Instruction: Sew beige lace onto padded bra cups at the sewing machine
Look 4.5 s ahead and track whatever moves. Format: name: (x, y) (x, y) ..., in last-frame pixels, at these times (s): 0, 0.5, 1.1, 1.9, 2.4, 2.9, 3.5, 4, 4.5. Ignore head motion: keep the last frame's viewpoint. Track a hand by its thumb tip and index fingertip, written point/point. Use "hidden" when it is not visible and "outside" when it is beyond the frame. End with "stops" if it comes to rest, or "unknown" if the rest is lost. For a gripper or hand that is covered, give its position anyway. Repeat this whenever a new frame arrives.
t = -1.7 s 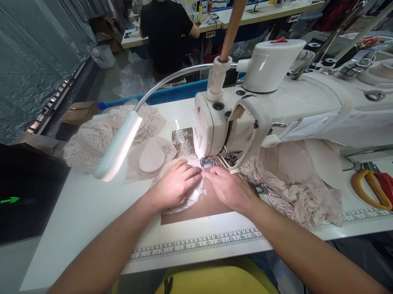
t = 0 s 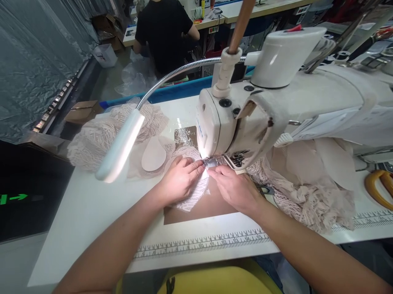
beige lace piece with padded bra cup: (188, 178) (185, 172) (185, 169) (185, 167) (184, 165) stops
left hand: (198, 178)/(207, 167) (196, 176)/(201, 165) (197, 177)/(191, 183) (199, 189)/(206, 175) (199, 190)/(205, 175) (199, 190)/(205, 176) (197, 192)/(207, 184) (196, 191)/(207, 187) (197, 187)/(206, 177)
right hand: (219, 176)/(208, 172) (219, 177)/(207, 171) (220, 178)/(207, 175) (221, 179)/(207, 173) (222, 182)/(206, 179) (222, 182)/(206, 179) (222, 190)/(208, 191) (223, 191)/(210, 193) (219, 192)/(209, 190)

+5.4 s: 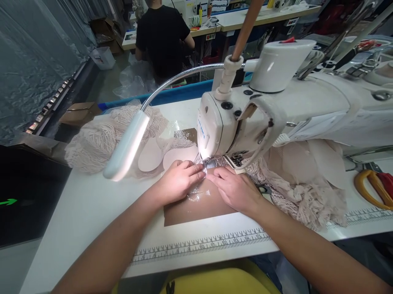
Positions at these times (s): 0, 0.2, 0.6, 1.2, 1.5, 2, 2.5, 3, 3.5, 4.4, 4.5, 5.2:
beige lace piece with padded bra cup: (183, 158) (183, 157) (180, 156) (165, 174) (162, 179) (161, 176) (156, 179) (157, 175) (154, 180) (154, 176) (154, 178) (159, 176)
left hand: (195, 181)/(206, 174) (195, 179)/(206, 172) (193, 174)/(203, 164) (198, 185)/(197, 179) (203, 186)/(206, 174) (202, 189)/(208, 172) (199, 212)/(206, 194) (196, 182)/(188, 192) (191, 180)/(183, 187) (195, 195)/(191, 199) (194, 198)/(192, 199) (206, 200)/(206, 194)
right hand: (219, 180)/(208, 177) (218, 177)/(207, 173) (220, 177)/(206, 171) (219, 179)/(206, 173) (218, 180)/(207, 177) (219, 181)/(208, 180) (220, 183)/(207, 182) (212, 185)/(207, 168) (196, 184)/(198, 185) (205, 194)/(204, 199) (210, 201)/(206, 202) (228, 204)/(216, 199)

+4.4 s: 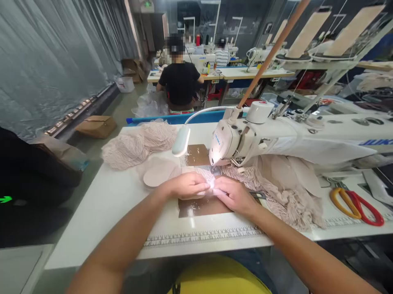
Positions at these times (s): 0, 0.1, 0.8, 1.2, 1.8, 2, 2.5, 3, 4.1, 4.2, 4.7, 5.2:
left hand: (209, 189)/(203, 195) (207, 193)/(204, 195) (216, 195)/(215, 193) (213, 192)/(216, 185) (213, 191)/(216, 179) (213, 191)/(215, 180) (212, 193)/(214, 180) (212, 193)/(214, 180) (211, 191)/(215, 179) (211, 191)/(215, 179) (212, 193)/(214, 182) (209, 192)/(209, 188)
right hand: (215, 190)/(214, 196) (219, 197)/(215, 200) (233, 201)/(223, 197) (233, 205)/(222, 200) (232, 201)/(221, 200) (231, 200)/(220, 197) (230, 202)/(219, 196) (227, 200)/(218, 199) (224, 200)/(217, 197) stops

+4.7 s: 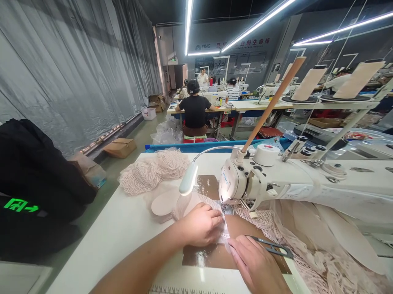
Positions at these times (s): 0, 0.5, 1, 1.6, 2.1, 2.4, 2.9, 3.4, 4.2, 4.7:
left hand: (221, 237)/(224, 223) (218, 235)/(219, 229) (217, 234)/(220, 229) (215, 235)/(221, 227) (215, 235)/(222, 227) (215, 235)/(222, 226) (215, 235)/(223, 226) (214, 234)/(224, 225) (216, 230)/(224, 224) (218, 228)/(225, 219)

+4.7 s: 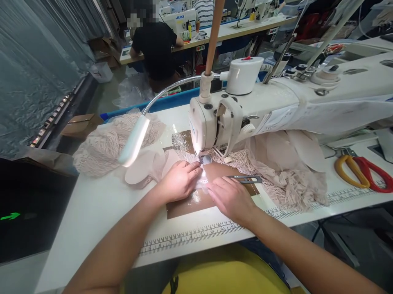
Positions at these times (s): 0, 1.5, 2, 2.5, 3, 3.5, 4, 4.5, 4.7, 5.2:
beige lace piece with padded bra cup: (163, 167) (167, 157) (165, 155) (196, 203) (195, 205) (195, 211) (196, 217) (199, 210) (199, 207) (198, 211)
small metal thread snips: (246, 179) (246, 179) (239, 180) (233, 181) (222, 180) (210, 178) (207, 181) (214, 179) (216, 184) (216, 206)
left hand: (196, 180)/(203, 170) (189, 171)/(199, 165) (189, 171)/(190, 160) (196, 221)/(205, 222) (194, 184)/(191, 163) (196, 184)/(196, 185) (200, 190)/(195, 196) (197, 186)/(200, 181) (196, 185)/(194, 182) (197, 191)/(192, 197)
right hand: (211, 189)/(208, 188) (207, 174)/(200, 170) (225, 179)/(218, 172) (241, 184)/(231, 179) (236, 190)/(223, 179) (206, 182)/(200, 177) (200, 184)/(200, 186) (203, 186)/(206, 185) (206, 185)/(210, 187) (212, 193)/(210, 201)

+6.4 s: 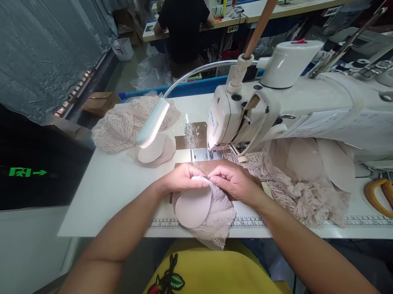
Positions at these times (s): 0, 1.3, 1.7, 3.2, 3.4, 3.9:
beige lace piece with padded bra cup: (202, 209) (203, 211) (200, 211) (196, 214) stops
small metal thread snips: (211, 177) (230, 176) stops
scissors with red and yellow handles: (381, 193) outside (320, 250) (234, 199) (234, 197) (231, 195)
right hand: (212, 177)/(210, 181) outside (280, 234)/(273, 209) (229, 201)/(223, 186) (230, 200)/(224, 188) (224, 197)/(218, 183)

